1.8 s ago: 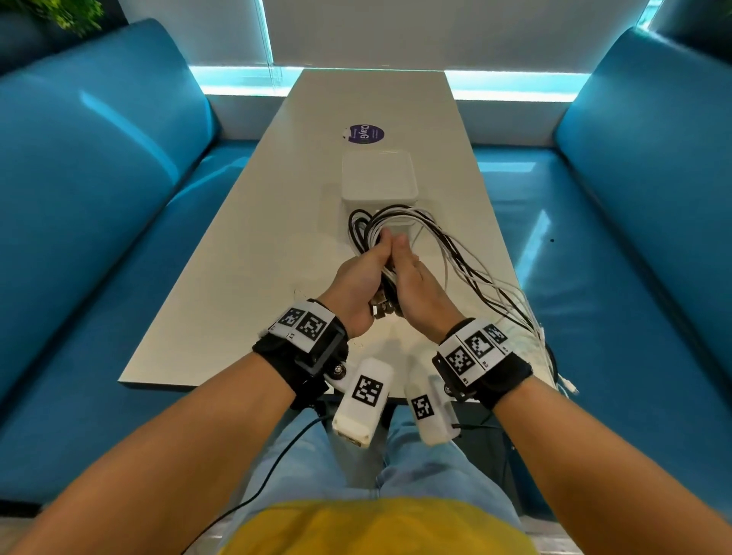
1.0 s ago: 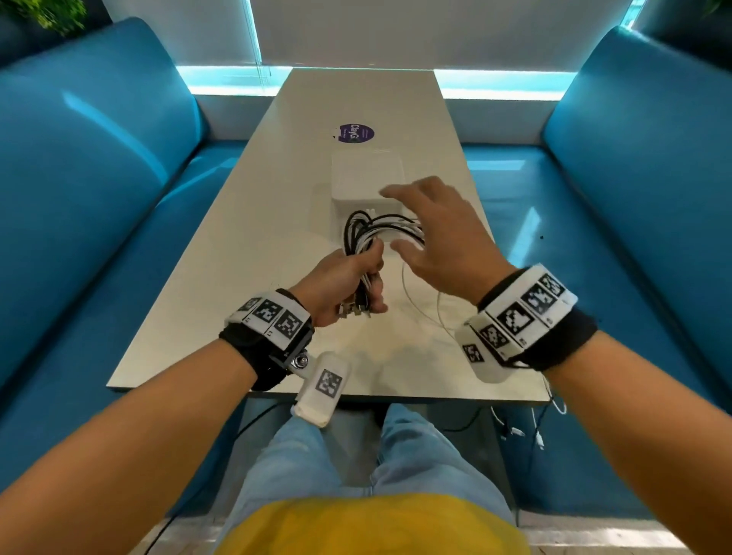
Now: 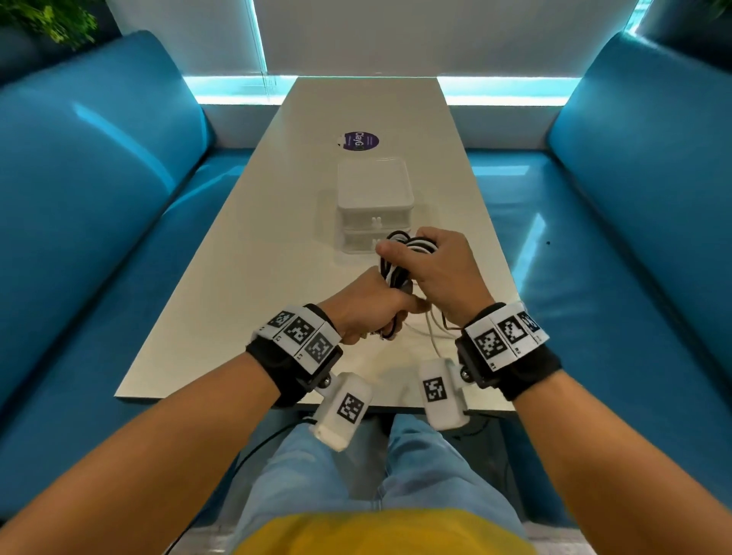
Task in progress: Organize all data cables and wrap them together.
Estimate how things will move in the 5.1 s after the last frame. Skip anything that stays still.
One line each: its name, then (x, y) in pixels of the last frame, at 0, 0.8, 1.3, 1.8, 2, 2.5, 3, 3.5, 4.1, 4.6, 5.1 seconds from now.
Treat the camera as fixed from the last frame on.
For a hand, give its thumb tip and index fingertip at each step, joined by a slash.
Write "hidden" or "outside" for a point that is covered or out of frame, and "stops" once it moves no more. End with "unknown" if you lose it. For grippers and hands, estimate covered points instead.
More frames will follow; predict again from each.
bundle of black and white data cables: (397, 269) (387, 276) (393, 279) (411, 277) (411, 270) (405, 273) (402, 280) (400, 264) (400, 263) (392, 259) (382, 254)
left hand: (419, 311)/(411, 301) (396, 333)/(387, 307) (418, 308)/(415, 310) (455, 325)/(429, 317) (443, 319)/(429, 310) (433, 320)/(429, 311) (415, 312)/(424, 293) (414, 298)/(425, 302) (416, 323)/(425, 316) (427, 286)/(434, 279) (420, 257)/(426, 272)
right hand: (376, 246)/(399, 258) (408, 254)/(398, 249) (413, 252)/(397, 259) (381, 251)/(386, 253) (384, 233)/(387, 234) (377, 223)/(382, 232) (373, 197)/(393, 251) (370, 177)/(383, 226) (374, 163)/(372, 207) (387, 146)/(385, 190) (380, 136)/(373, 182)

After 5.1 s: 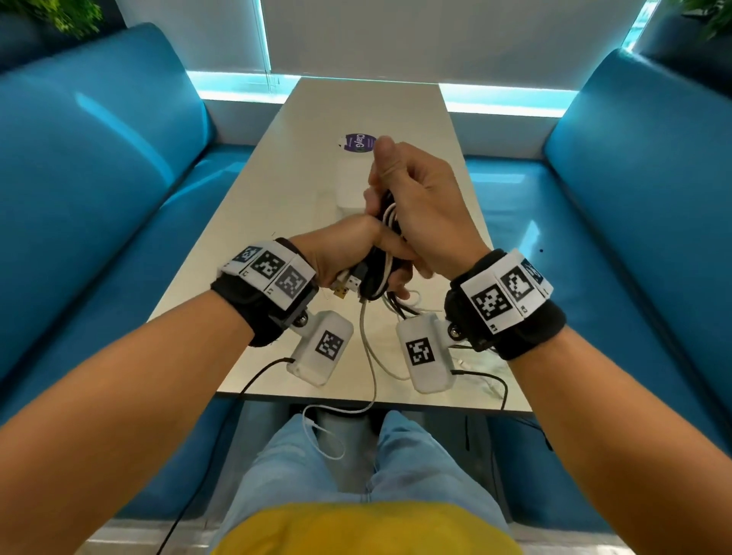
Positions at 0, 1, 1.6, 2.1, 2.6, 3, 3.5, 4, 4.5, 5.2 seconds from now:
bundle of black and white data cables: (380, 252) (320, 240) (336, 262) (335, 274) (322, 252) (298, 236) (302, 226) (291, 216) (289, 223) (314, 228)
left hand: (416, 256)/(421, 271) (336, 226)/(328, 234) (360, 298)/(364, 296) (363, 297)/(372, 301) (353, 268)/(332, 274) (333, 231)/(303, 242) (335, 214)/(310, 230) (324, 206)/(302, 219) (317, 230)/(302, 238) (346, 255)/(329, 244)
right hand: (382, 138)/(373, 182) (346, 271)/(358, 273) (344, 261)/(344, 266) (340, 266)/(352, 256) (383, 286)/(380, 258) (434, 261)/(432, 225) (367, 285)/(376, 297) (441, 270)/(469, 230) (473, 126)/(432, 105) (324, 210)/(350, 214)

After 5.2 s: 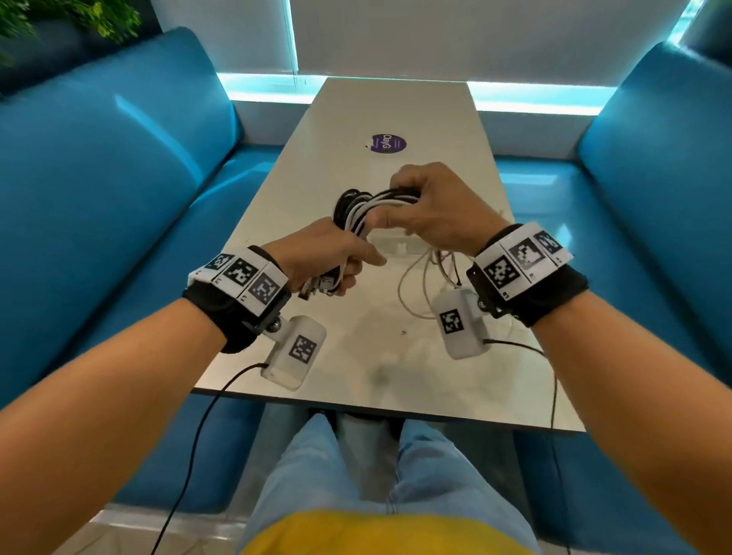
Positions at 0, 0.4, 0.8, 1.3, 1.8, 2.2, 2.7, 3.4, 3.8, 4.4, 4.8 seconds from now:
bundle of black and white data cables: (349, 235) (379, 240) (395, 250) (399, 246) (401, 252) (406, 263) (436, 260) (403, 236) (356, 209) (341, 211) (348, 226)
left hand: (379, 263)/(363, 251) (392, 272)/(388, 270) (405, 276)/(404, 277) (422, 270)/(439, 229) (416, 258)/(425, 261) (431, 286)/(431, 290) (417, 257)/(423, 233) (436, 255)/(424, 260) (385, 188)/(375, 205) (355, 182)/(354, 198) (366, 198)/(360, 224)
right hand: (361, 217)/(386, 221) (370, 197)/(353, 199) (354, 227)/(348, 212) (362, 229)/(368, 197) (377, 222)/(381, 182) (368, 213)/(369, 202) (414, 149)/(423, 170) (458, 124)/(420, 115) (374, 275)/(371, 246) (387, 264)/(380, 237) (386, 266)/(376, 262)

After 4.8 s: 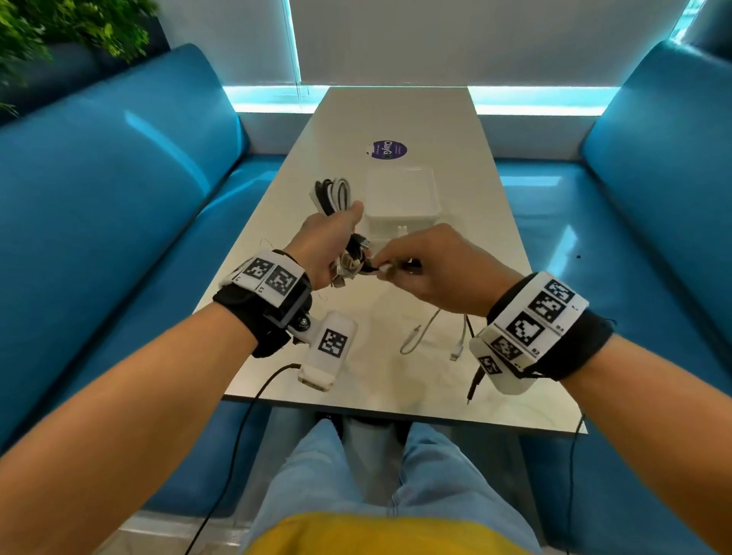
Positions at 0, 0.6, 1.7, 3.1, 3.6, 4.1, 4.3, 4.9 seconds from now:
bundle of black and white data cables: (343, 231) (373, 255) (371, 266) (344, 249) (360, 252) (383, 257) (385, 258) (394, 268)
left hand: (361, 203)/(356, 229) (422, 253)/(410, 281) (391, 290)/(375, 282) (376, 256)/(367, 265) (394, 275)/(388, 273) (424, 280)/(419, 278) (417, 287)/(415, 291) (418, 290)/(417, 283)
right hand: (380, 269)/(370, 265) (384, 259)/(386, 253) (396, 281)/(397, 247) (374, 261)/(381, 273) (383, 239)/(392, 237) (386, 214)/(390, 178) (392, 214)/(397, 178) (372, 231)/(364, 212)

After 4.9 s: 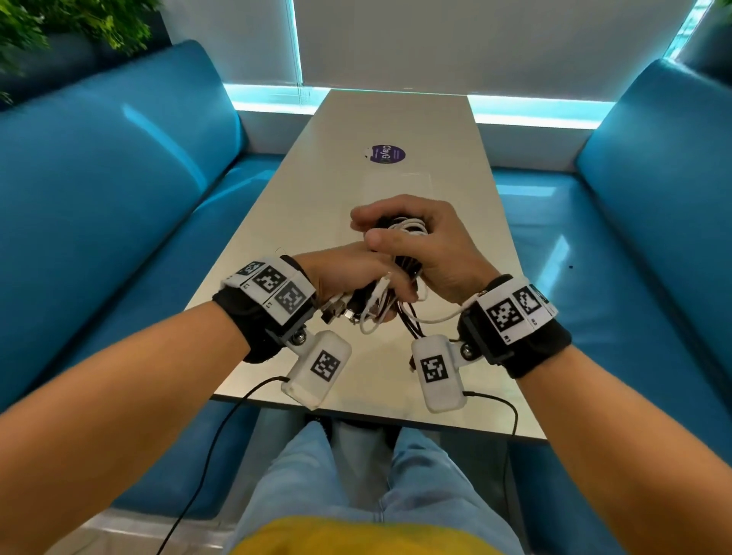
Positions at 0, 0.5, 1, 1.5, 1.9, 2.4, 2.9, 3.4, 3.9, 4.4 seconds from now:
bundle of black and white data cables: (389, 272) (380, 286) (392, 280) (383, 275) (362, 247) (341, 244) (344, 252) (331, 248) (352, 269) (357, 283)
left hand: (412, 295)/(411, 288) (420, 325)/(414, 323) (427, 303)/(432, 265) (421, 293)/(425, 290) (393, 253)/(396, 256) (365, 222)/(367, 232) (365, 235)/(367, 244) (355, 226)/(347, 243) (378, 233)/(385, 275) (385, 321)/(383, 304)
right hand: (367, 235)/(361, 216) (356, 216)/(384, 227) (365, 203)/(397, 215) (368, 186)/(372, 185) (363, 312)/(354, 286) (369, 278)/(380, 297) (357, 319)/(381, 327) (383, 287)/(381, 293) (372, 277)/(374, 271) (370, 295)/(371, 292)

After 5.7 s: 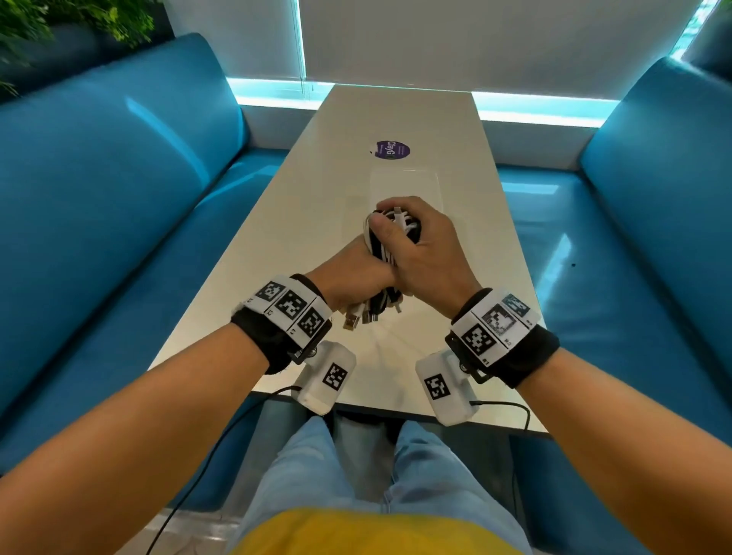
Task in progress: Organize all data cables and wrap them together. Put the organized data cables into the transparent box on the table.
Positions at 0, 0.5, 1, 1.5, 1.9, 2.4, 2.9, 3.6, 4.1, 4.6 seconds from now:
bundle of black and white data cables: (384, 261) (390, 264) (394, 276) (335, 245) (324, 251) (340, 259) (360, 278) (367, 273) (387, 214) (398, 200)
left hand: (409, 277)/(417, 261) (415, 283)/(423, 261) (426, 308)/(431, 292) (370, 242)/(366, 233) (348, 238)/(346, 241) (368, 235)/(376, 252) (392, 261)/(399, 278) (386, 258)/(391, 255) (390, 231)/(388, 228) (406, 217)/(389, 201)
right hand: (376, 213)/(378, 202) (363, 229)/(370, 218) (375, 237)/(382, 228) (375, 258)/(374, 245) (390, 287)/(364, 288) (365, 250)/(365, 262) (357, 289)/(384, 281) (341, 232)/(357, 242) (393, 193)/(390, 201) (402, 268)/(406, 246)

